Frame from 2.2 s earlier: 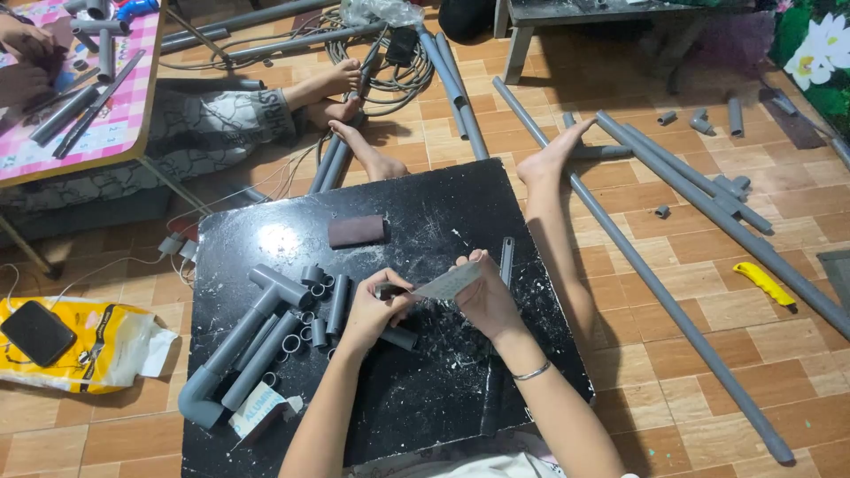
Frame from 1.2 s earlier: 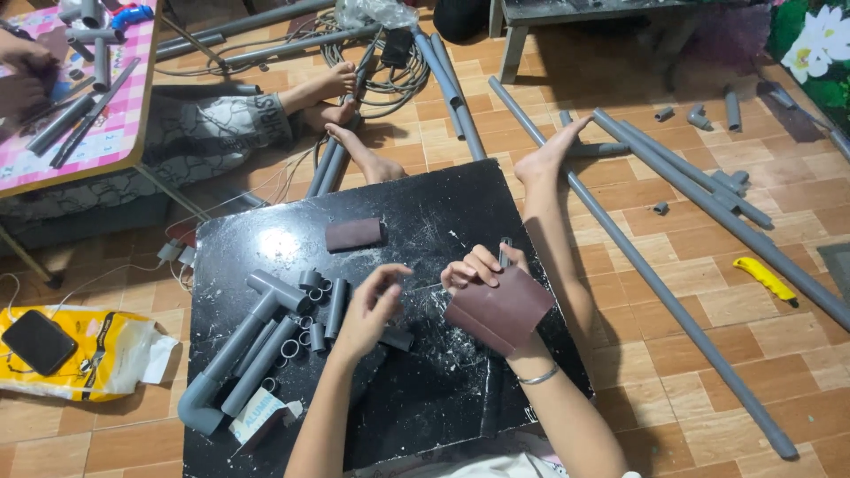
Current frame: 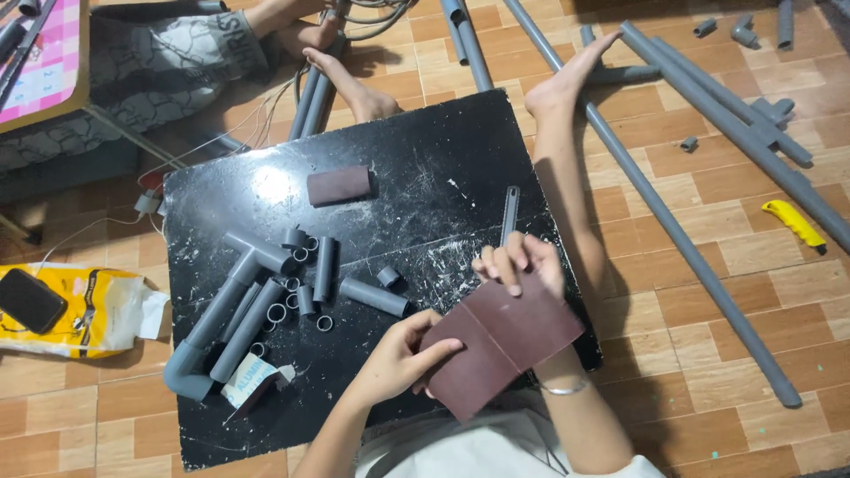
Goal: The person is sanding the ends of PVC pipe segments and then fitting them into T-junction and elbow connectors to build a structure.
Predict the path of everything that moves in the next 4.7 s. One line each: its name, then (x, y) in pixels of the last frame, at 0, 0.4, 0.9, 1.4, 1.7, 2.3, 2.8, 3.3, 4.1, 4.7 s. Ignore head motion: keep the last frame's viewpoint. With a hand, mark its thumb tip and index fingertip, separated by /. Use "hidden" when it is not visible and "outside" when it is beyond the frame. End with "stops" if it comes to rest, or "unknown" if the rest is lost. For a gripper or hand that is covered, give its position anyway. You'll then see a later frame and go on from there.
maroon sandpaper sheet: (497, 343) (452, 336) (440, 338) (460, 339) (451, 329) (456, 331) (451, 318) (452, 302) (434, 288) (434, 288)
hacksaw blade: (507, 236) (507, 236) (507, 236) (467, 269) (464, 290) (440, 312) (439, 306) (443, 293) stops
left hand: (456, 342)/(451, 345) (419, 351)/(405, 319) (417, 371)/(428, 330) (461, 379)/(449, 328) (457, 357)/(442, 308) (439, 340)/(417, 304) (434, 327)/(430, 283) (442, 307)/(442, 260) (446, 309)/(443, 258) (442, 305)/(433, 260)
right hand: (524, 237)/(530, 264) (511, 350)/(534, 376) (504, 361)/(526, 359) (533, 399)/(537, 354) (502, 431)/(504, 374) (498, 452)/(495, 394) (492, 446)/(494, 380) (483, 423)/(494, 358) (483, 398)/(486, 343) (492, 392)/(502, 337)

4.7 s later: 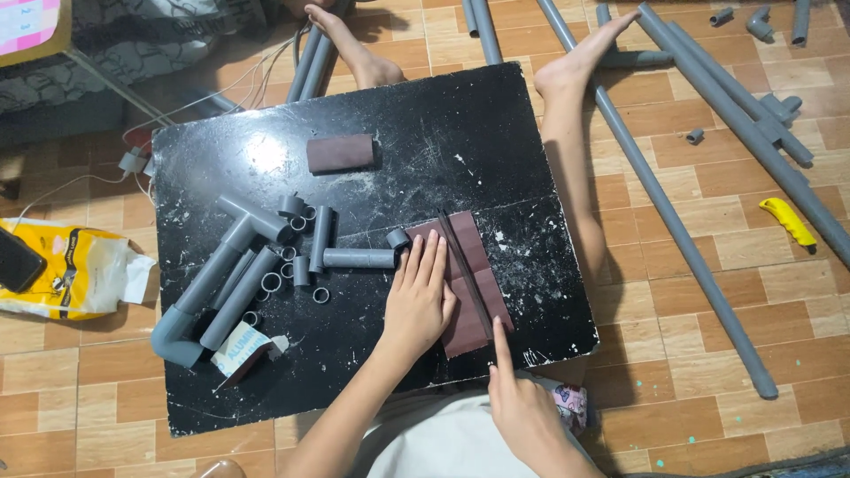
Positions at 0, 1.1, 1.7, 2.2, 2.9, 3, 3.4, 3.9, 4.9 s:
hacksaw blade: (467, 270) (490, 269) (488, 257) (503, 256) (470, 234) (467, 238) (463, 250) stops
short gray PVC pipe: (360, 258) (360, 258) (359, 268) (448, 287) (431, 244) (434, 246) (436, 242) stops
left hand: (446, 286)/(440, 240) (451, 289)/(461, 239) (365, 278)/(367, 249) (450, 298)/(450, 270) (445, 255)/(442, 228) (443, 258)/(437, 228) (441, 260)/(440, 237) stops
right hand: (491, 375)/(504, 321) (511, 379)/(523, 322) (511, 364)/(522, 306) (517, 365)/(530, 325) (504, 335)/(508, 311) (500, 338)/(505, 314) stops

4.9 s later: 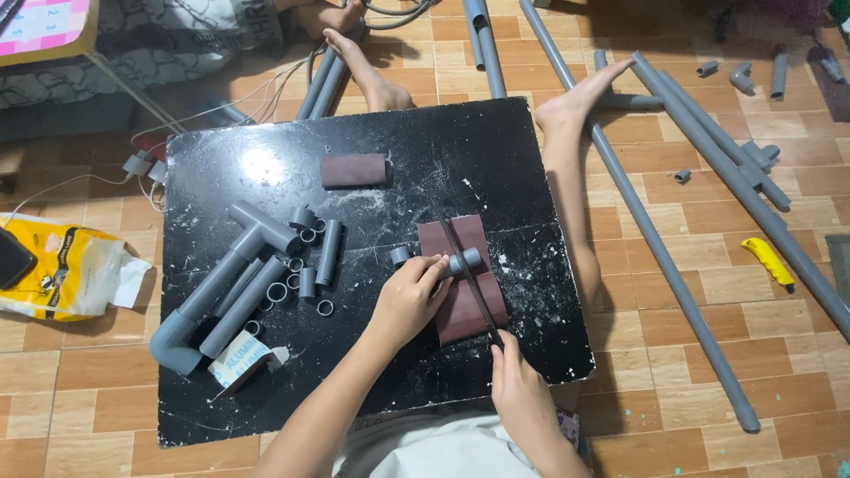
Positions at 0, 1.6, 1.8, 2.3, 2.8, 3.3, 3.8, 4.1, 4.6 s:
hacksaw blade: (469, 275) (466, 276) (467, 276) (464, 272) (458, 260) stops
left hand: (445, 281)/(445, 256) (394, 436)/(410, 407) (429, 351)/(439, 326) (449, 280)/(446, 256) stops
right hand: (495, 357)/(500, 335) (490, 357)/(497, 350) (490, 355)/(497, 352) (493, 356)/(502, 350) (483, 345)/(493, 346) (484, 337)/(494, 341) (485, 336)/(496, 341) (484, 342)/(494, 347) (485, 344)/(495, 349)

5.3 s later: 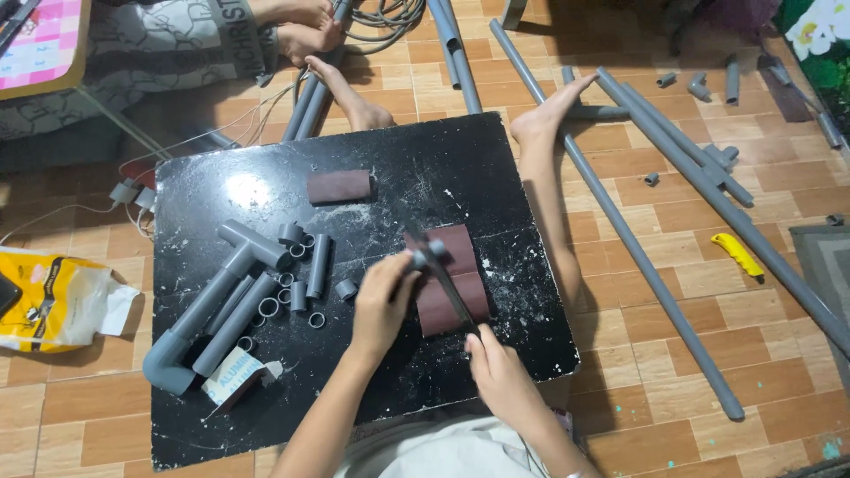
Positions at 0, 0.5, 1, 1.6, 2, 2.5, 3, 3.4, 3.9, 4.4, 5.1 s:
maroon sandpaper sheet: (449, 280) (449, 280) (449, 280) (469, 183) (494, 179) stops
hacksaw blade: (442, 276) (453, 197) (469, 300) (474, 244) (462, 282) (431, 289) (445, 302) (439, 299) (439, 301) (424, 276) (422, 277)
short gray PVC pipe: (417, 259) (428, 287) (437, 303) (443, 311) (427, 289) stops
left hand: (413, 279)/(406, 252) (418, 304)/(420, 279) (434, 319)/(432, 291) (434, 325)/(439, 301) (423, 309)/(419, 283) stops
right hand: (471, 341)/(467, 350) (478, 283)/(464, 295) (500, 368)/(502, 354) (505, 293)/(506, 294) (494, 343)/(493, 337) (483, 365)/(483, 353) (485, 366)/(486, 355) (483, 367)/(486, 355) (479, 369)/(488, 373) (459, 344)/(471, 348) (463, 348)/(472, 347)

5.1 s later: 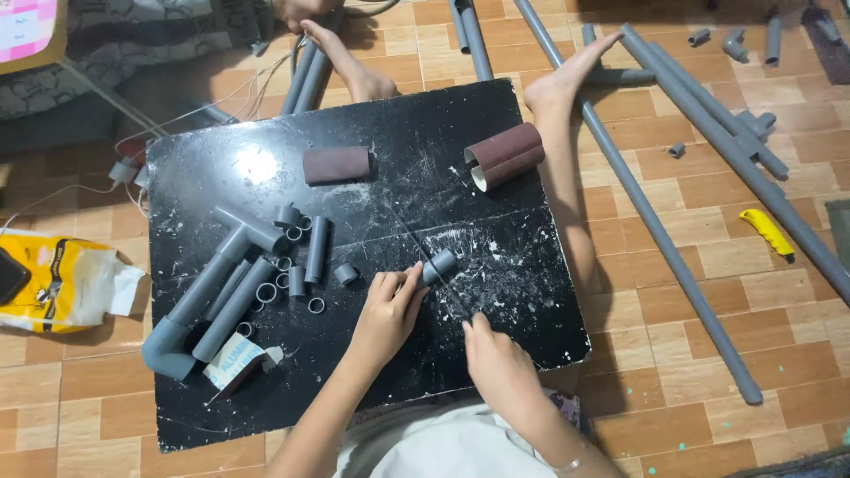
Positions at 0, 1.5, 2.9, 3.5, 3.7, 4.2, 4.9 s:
hacksaw blade: (428, 259) (418, 242) (450, 286) (464, 303) (472, 313) (446, 271) (445, 260)
right hand: (470, 333)/(478, 332) (457, 313)/(467, 312) (488, 367)/(500, 370) (510, 384)/(516, 377) (520, 389)/(524, 387) (484, 353)/(493, 348) (480, 339)/(488, 333)

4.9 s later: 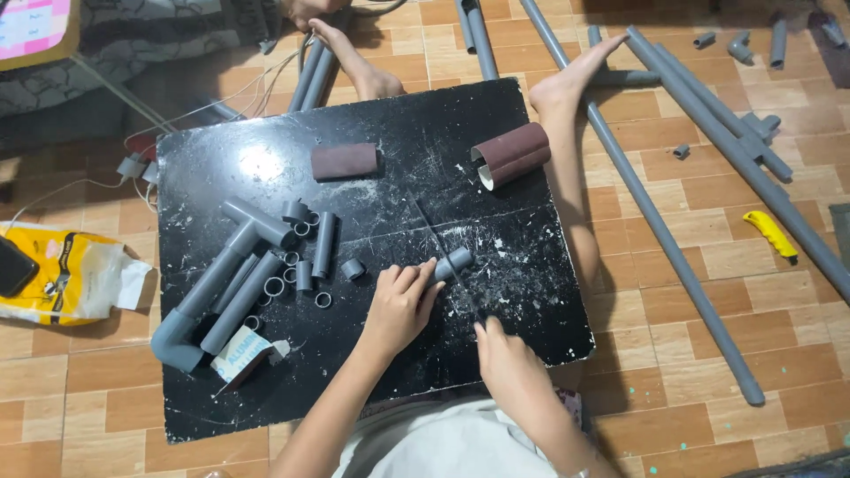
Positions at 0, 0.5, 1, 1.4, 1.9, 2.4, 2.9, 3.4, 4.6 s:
hacksaw blade: (446, 258) (426, 231) (460, 280) (421, 230) (459, 281) (446, 264) (436, 238) (428, 231) (443, 235)
right hand: (481, 337)/(490, 330) (464, 303)/(472, 311) (495, 355)/(501, 349) (462, 303)/(470, 310) (492, 358)/(493, 368) (485, 337)/(490, 358) (469, 318)/(473, 325) (464, 307)/(468, 322) (470, 312)/(473, 324)

